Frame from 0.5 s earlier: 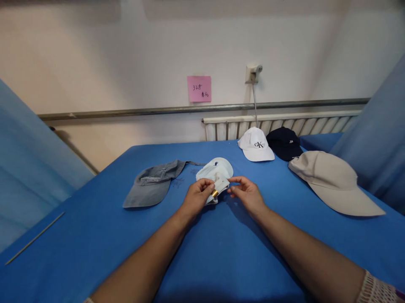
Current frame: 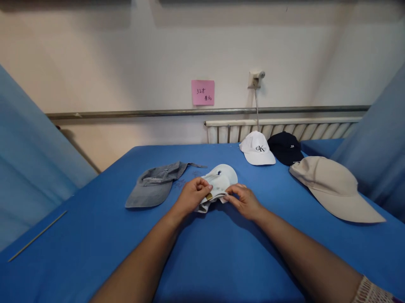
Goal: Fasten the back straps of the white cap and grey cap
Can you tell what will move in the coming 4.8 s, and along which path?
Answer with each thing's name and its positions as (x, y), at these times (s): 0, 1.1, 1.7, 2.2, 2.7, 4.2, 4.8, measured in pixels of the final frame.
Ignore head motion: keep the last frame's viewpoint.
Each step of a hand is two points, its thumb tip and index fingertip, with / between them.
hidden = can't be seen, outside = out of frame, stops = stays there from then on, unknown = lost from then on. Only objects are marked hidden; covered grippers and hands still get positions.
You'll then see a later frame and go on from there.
left hand: (215, 187)/(209, 189) (226, 200)/(225, 197) (220, 197)/(222, 198) (223, 196)/(223, 204) (208, 187)/(210, 187) (216, 197)/(214, 202) (212, 197)/(207, 202)

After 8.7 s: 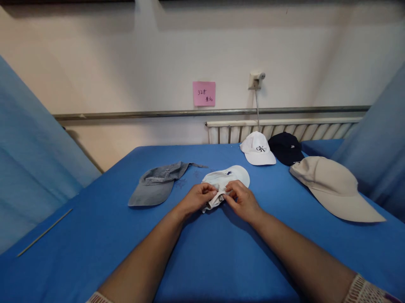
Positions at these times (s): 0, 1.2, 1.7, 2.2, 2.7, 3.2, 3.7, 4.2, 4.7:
white cap with small dark polo logo: (224, 182) (224, 180) (224, 180) (227, 179) (228, 179) (230, 181) (228, 182) (230, 187) (228, 196)
left hand: (220, 193)/(217, 195) (216, 191)/(214, 188) (222, 198)/(223, 194) (219, 198)/(220, 197) (220, 200)/(226, 195) (217, 195)/(215, 197) (203, 188)/(203, 191) (221, 194)/(218, 198) (215, 198)/(213, 199)
right hand: (226, 196)/(226, 193) (232, 198)/(227, 196) (226, 200)/(225, 198) (233, 193)/(229, 194) (233, 194)/(230, 194) (246, 186)/(247, 184) (232, 208)/(239, 201) (236, 191)/(234, 181) (234, 197)/(234, 189)

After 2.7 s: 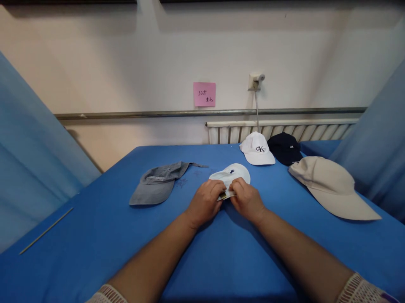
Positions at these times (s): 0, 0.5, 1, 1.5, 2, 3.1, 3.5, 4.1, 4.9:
white cap with small dark polo logo: (228, 178) (230, 180) (228, 181) (230, 186) (228, 195) (228, 192) (227, 198) (222, 203) (217, 202)
left hand: (221, 199)/(226, 194) (217, 194)/(215, 195) (204, 187)/(203, 190) (221, 193)/(218, 197) (215, 197)/(213, 198) (210, 187)/(207, 189) (210, 186)/(207, 188) (207, 185)/(203, 188) (203, 179)/(200, 182)
right hand: (233, 193)/(230, 193) (245, 185)/(247, 183) (232, 207)/(238, 200) (236, 190)/(234, 180) (234, 196)/(234, 188) (248, 181)/(249, 183) (246, 186)/(246, 189) (239, 198)/(230, 193) (240, 189)/(241, 192)

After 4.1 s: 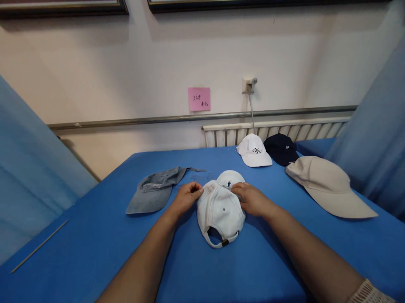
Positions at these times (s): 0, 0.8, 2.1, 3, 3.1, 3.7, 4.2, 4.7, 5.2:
white cap with small dark polo logo: (221, 208) (215, 207) (210, 213) (217, 215) (218, 213) (256, 191) (284, 184) (286, 185) (281, 188)
left hand: (205, 191)/(201, 193) (201, 184)/(198, 187) (203, 198)/(207, 195) (206, 191)/(211, 188) (207, 190)/(211, 189) (240, 161)/(244, 164) (278, 152)/(283, 155) (272, 161)/(280, 159) (191, 210)/(194, 210)
right hand: (237, 201)/(228, 198) (238, 193)/(239, 196) (228, 193)/(227, 194) (244, 180)/(244, 185) (243, 182)/(246, 187) (282, 200)/(284, 204) (307, 200)/(307, 204) (306, 204)/(309, 205) (316, 219)/(317, 221)

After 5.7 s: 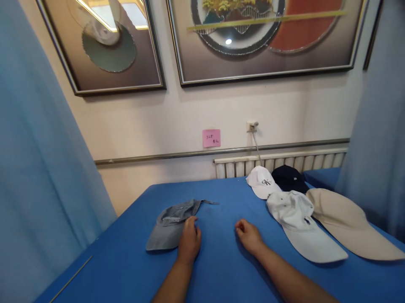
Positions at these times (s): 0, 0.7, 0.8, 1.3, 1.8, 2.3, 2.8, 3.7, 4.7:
grey cap with white lettering: (172, 223) (175, 211) (192, 196) (229, 206) (229, 212) (229, 216) (232, 216) (232, 214) (227, 214)
left hand: (196, 228)/(198, 218) (196, 212)/(197, 215) (205, 214)/(206, 218) (216, 222)/(216, 224) (216, 226)/(216, 226) (217, 224)/(213, 230) (218, 231)/(216, 238) (234, 231)/(238, 229) (234, 238)/(237, 232)
right hand: (238, 230)/(236, 230) (238, 220)/(238, 221) (243, 214)/(243, 215) (252, 205)/(248, 211) (252, 207)/(251, 205) (249, 207)/(248, 204) (253, 203)/(244, 201) (252, 214)/(252, 209) (240, 226)/(241, 225)

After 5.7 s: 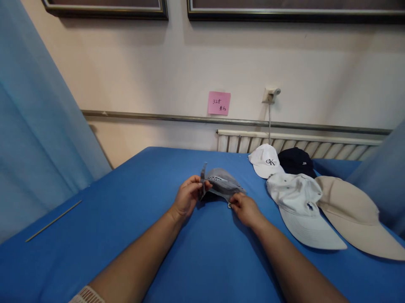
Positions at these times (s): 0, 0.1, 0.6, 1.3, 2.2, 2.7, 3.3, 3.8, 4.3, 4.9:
left hand: (203, 185)/(202, 184) (202, 185)/(201, 184) (201, 183)/(199, 181) (205, 186)/(203, 184) (214, 193)/(211, 191) (224, 200)/(221, 197) (224, 202)/(218, 199) (224, 200)/(218, 198) (220, 192)/(216, 196) (223, 197)/(221, 199)
right hand: (233, 206)/(229, 204) (234, 204)/(230, 203) (229, 212)/(231, 206) (230, 214)/(230, 207) (231, 205)/(233, 208) (228, 198)/(229, 201) (223, 207)/(222, 202) (225, 206)/(223, 202) (229, 198)/(230, 193) (228, 200)/(228, 193)

